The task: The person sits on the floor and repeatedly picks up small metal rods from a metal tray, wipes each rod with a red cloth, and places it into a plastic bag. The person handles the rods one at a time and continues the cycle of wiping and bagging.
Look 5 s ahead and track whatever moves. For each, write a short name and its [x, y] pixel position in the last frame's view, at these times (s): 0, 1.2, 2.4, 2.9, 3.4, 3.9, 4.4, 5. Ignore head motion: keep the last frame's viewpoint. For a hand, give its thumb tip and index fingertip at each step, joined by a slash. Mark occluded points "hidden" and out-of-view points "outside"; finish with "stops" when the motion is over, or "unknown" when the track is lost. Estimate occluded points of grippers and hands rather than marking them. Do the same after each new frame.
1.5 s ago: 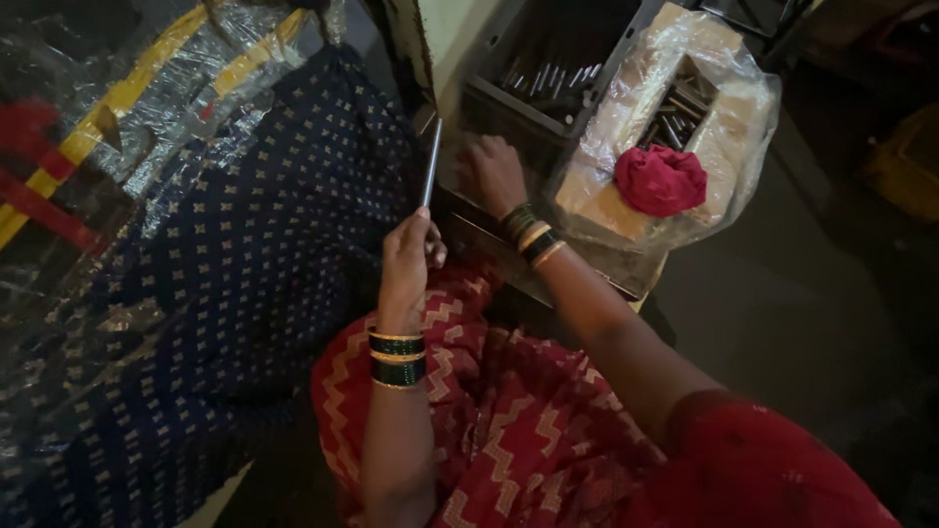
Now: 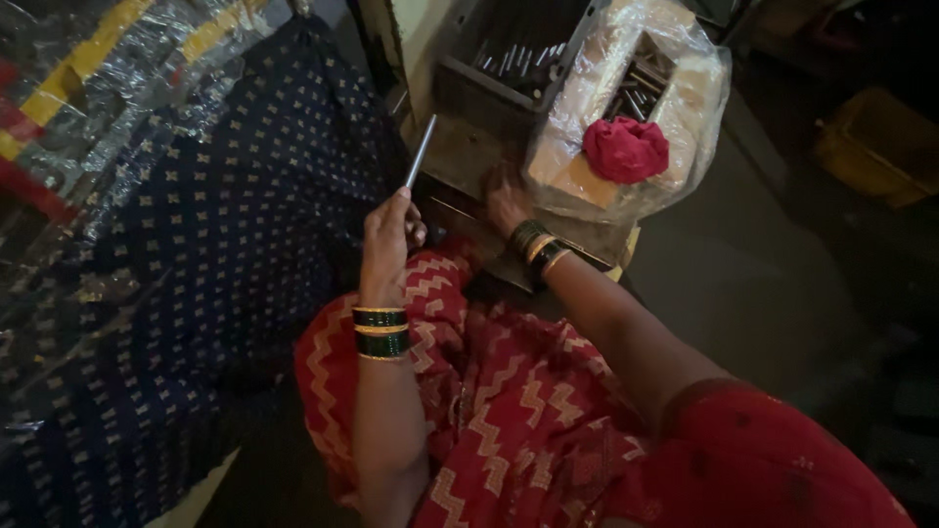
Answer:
shiny metal rod: [420, 154] [458, 174] [493, 202] [505, 205] [493, 188] [493, 100] hidden hidden
small red wiping cloth: hidden hidden [601, 343] [614, 363] [591, 346] [578, 337] [585, 319] [542, 208]
small pale scrap: hidden [693, 266] hidden [723, 399] stops
left hand: [402, 190]/[416, 218] [436, 204]/[444, 233] [469, 230]/[471, 259] [475, 232]/[476, 264] [465, 221]/[472, 250] [484, 117]/[471, 136] [518, 105]/[504, 112] [506, 184]/[511, 177]
right hand: [489, 187]/[488, 149] [651, 295]/[656, 302] [623, 337]/[631, 337] [602, 364]/[605, 362] [575, 346]/[587, 344] [571, 336]/[570, 327] [569, 327]/[564, 319] [575, 205]/[575, 198]

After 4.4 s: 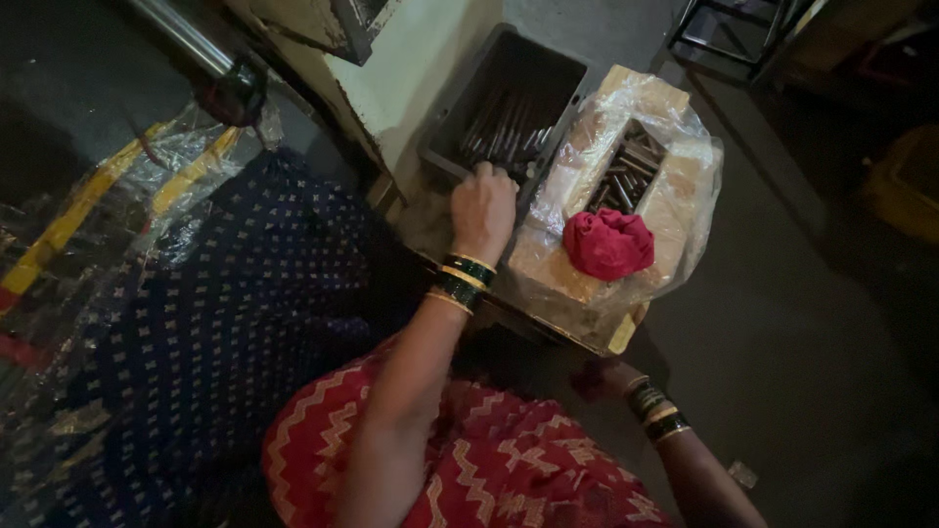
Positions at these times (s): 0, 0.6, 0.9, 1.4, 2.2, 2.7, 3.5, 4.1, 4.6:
small red wiping cloth: [590, 381] [535, 281] [513, 267] [520, 283] [530, 318] [516, 311] [518, 303] [512, 298] [518, 306]
left hand: [512, 179]/[499, 185] [500, 255]/[507, 246] [498, 299]/[486, 259] [470, 287]/[475, 272] [510, 304]/[511, 296] [506, 298]/[510, 292] [499, 296]/[509, 291] [486, 295]/[489, 281] [495, 300]/[501, 290]
right hand: [572, 389]/[568, 379] [567, 282]/[568, 274] [547, 263]/[547, 259] [563, 293]/[562, 282] [545, 321]/[532, 288] [530, 306]/[520, 259] [527, 300]/[507, 279] [503, 185]/[501, 174] [501, 145]/[503, 140]

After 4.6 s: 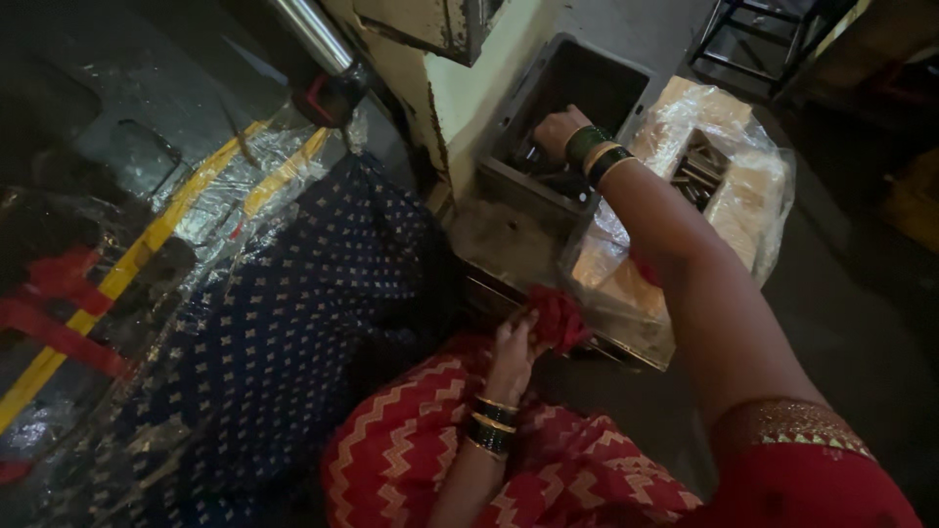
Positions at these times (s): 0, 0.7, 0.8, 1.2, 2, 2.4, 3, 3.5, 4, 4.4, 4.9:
shiny metal rod: hidden hidden hidden hidden hidden [596, 140] [530, 223] hidden hidden hidden hidden
small red wiping cloth: [558, 318] [554, 317] [555, 316] [553, 315] [551, 314] [550, 307] [532, 293] [531, 279] [534, 275] [527, 279] [525, 252]
left hand: [534, 312]/[539, 302] [528, 312]/[535, 303] [527, 312]/[533, 301] [528, 305]/[531, 296] [518, 306]/[523, 293] [518, 303]/[525, 290] [517, 282]/[512, 269] [518, 273]/[521, 228] [510, 283]/[525, 226] [522, 273]/[510, 224] [509, 287]/[516, 232]
right hand: [543, 155]/[545, 150] [532, 143]/[537, 149] [532, 147]/[535, 150] [526, 149]/[534, 153] [540, 138]/[543, 135] [579, 139]/[583, 127] [540, 232]/[540, 221] [532, 250]/[530, 234] [537, 255]/[536, 231] [527, 292]/[523, 257] [523, 258]/[532, 222]

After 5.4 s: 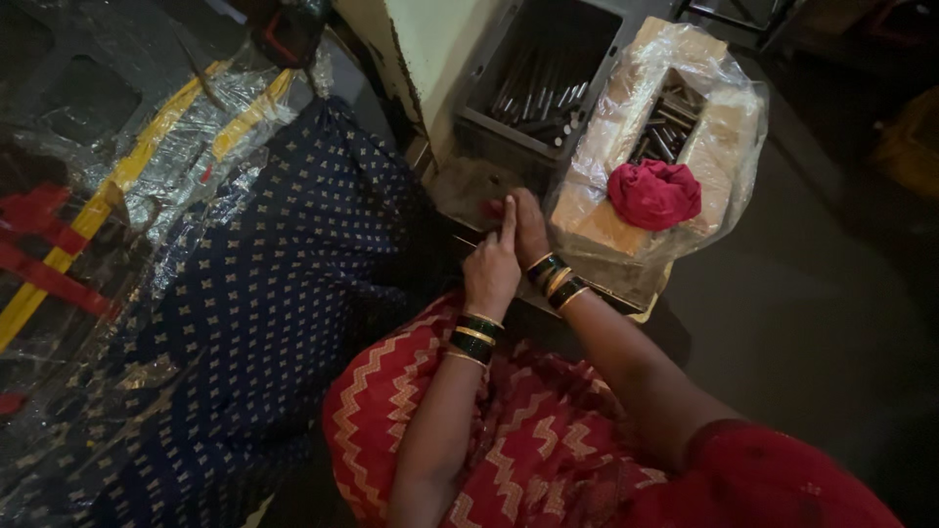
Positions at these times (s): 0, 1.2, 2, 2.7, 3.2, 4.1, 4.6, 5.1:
shiny metal rod: hidden hidden [492, 244] [492, 245] [494, 243] [511, 239] [525, 240] [517, 235]
small red wiping cloth: [496, 210] [487, 226] hidden hidden [537, 263] [571, 267] [588, 275] [574, 272]
left hand: [503, 247]/[508, 196] [494, 259]/[492, 202] [484, 242]/[471, 259] [465, 249]/[464, 271] [455, 247]/[461, 279] [477, 257]/[476, 269] [480, 261]/[487, 278] [471, 252]/[476, 278]
right hand: [496, 204]/[505, 191] [491, 222]/[506, 196] [503, 239]/[500, 227] [516, 233]/[515, 225] [545, 236]/[518, 221] [563, 213]/[541, 211] [583, 224]/[558, 210] [579, 219]/[552, 205]

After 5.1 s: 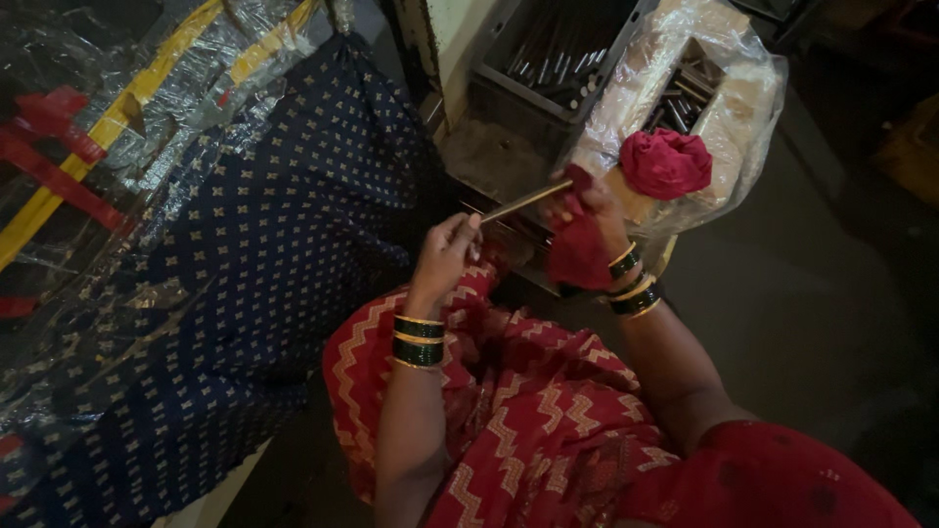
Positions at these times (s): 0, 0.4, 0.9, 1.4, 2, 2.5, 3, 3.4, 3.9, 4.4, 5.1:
shiny metal rod: [524, 201] [447, 167] [440, 167] [437, 169] [442, 169] [458, 173] [464, 180] [467, 183] [478, 188] [521, 207] [518, 207]
small red wiping cloth: [578, 242] [525, 161] [469, 208] [477, 195] [492, 193] [492, 165] [495, 149] [526, 181] [556, 231] [616, 254] [673, 261]
left hand: [477, 215]/[480, 242] [408, 200]/[426, 223] [411, 204]/[428, 226] [407, 203]/[426, 225] [411, 200]/[431, 222] [426, 201]/[444, 224] [431, 206]/[447, 230] [435, 206]/[452, 229] [443, 210]/[457, 233] [485, 220]/[493, 242] [481, 224]/[493, 246]
right hand: [587, 189]/[561, 173] [531, 113]/[530, 94] [463, 201]/[457, 163] [478, 154]/[460, 135] [502, 174]/[493, 137] [489, 157]/[483, 142] [483, 170]/[474, 137] [518, 198]/[511, 167] [563, 241]/[551, 209] [610, 261]/[610, 229] [669, 275]/[669, 264]

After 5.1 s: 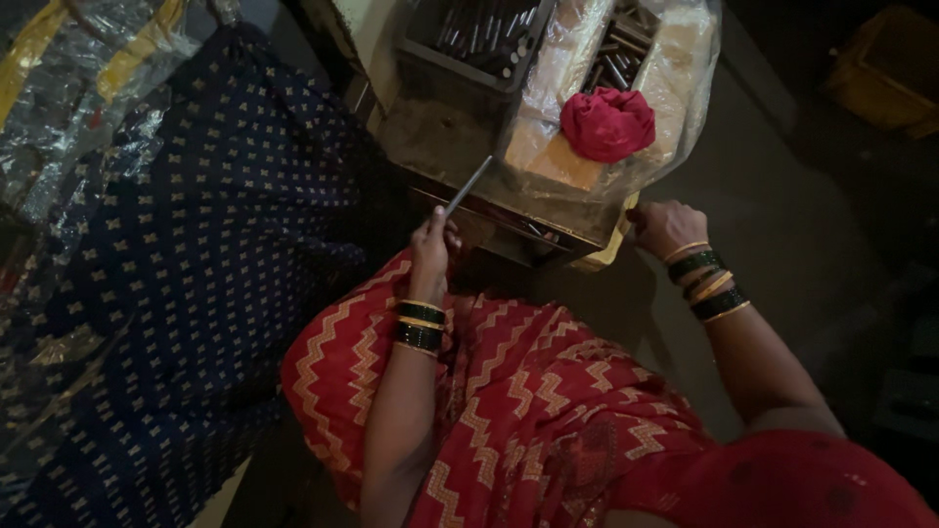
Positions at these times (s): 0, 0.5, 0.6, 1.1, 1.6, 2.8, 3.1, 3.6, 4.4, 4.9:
shiny metal rod: [467, 188] [456, 171] [456, 167] [461, 158] stops
small red wiping cloth: [635, 219] [590, 236] [582, 235] [577, 235] [568, 241] [536, 242] [531, 256] [530, 248] [525, 236] [524, 242]
left hand: [438, 207]/[453, 228] [438, 195]/[454, 206] [443, 192]/[461, 207] [459, 205]/[433, 191] [491, 214]/[491, 204] [512, 242]/[518, 231] [491, 241]/[500, 212] [507, 222]/[506, 211] [540, 248]/[526, 196] [541, 257]/[521, 193]
right hand: [633, 233]/[631, 222] [597, 231]/[574, 215] [598, 232]/[573, 213] [595, 233]/[569, 210] [572, 233]/[566, 217] [556, 241]/[558, 232] [548, 251]/[543, 243] [540, 243]/[540, 238] [534, 230]/[530, 219] [530, 221]/[526, 212]

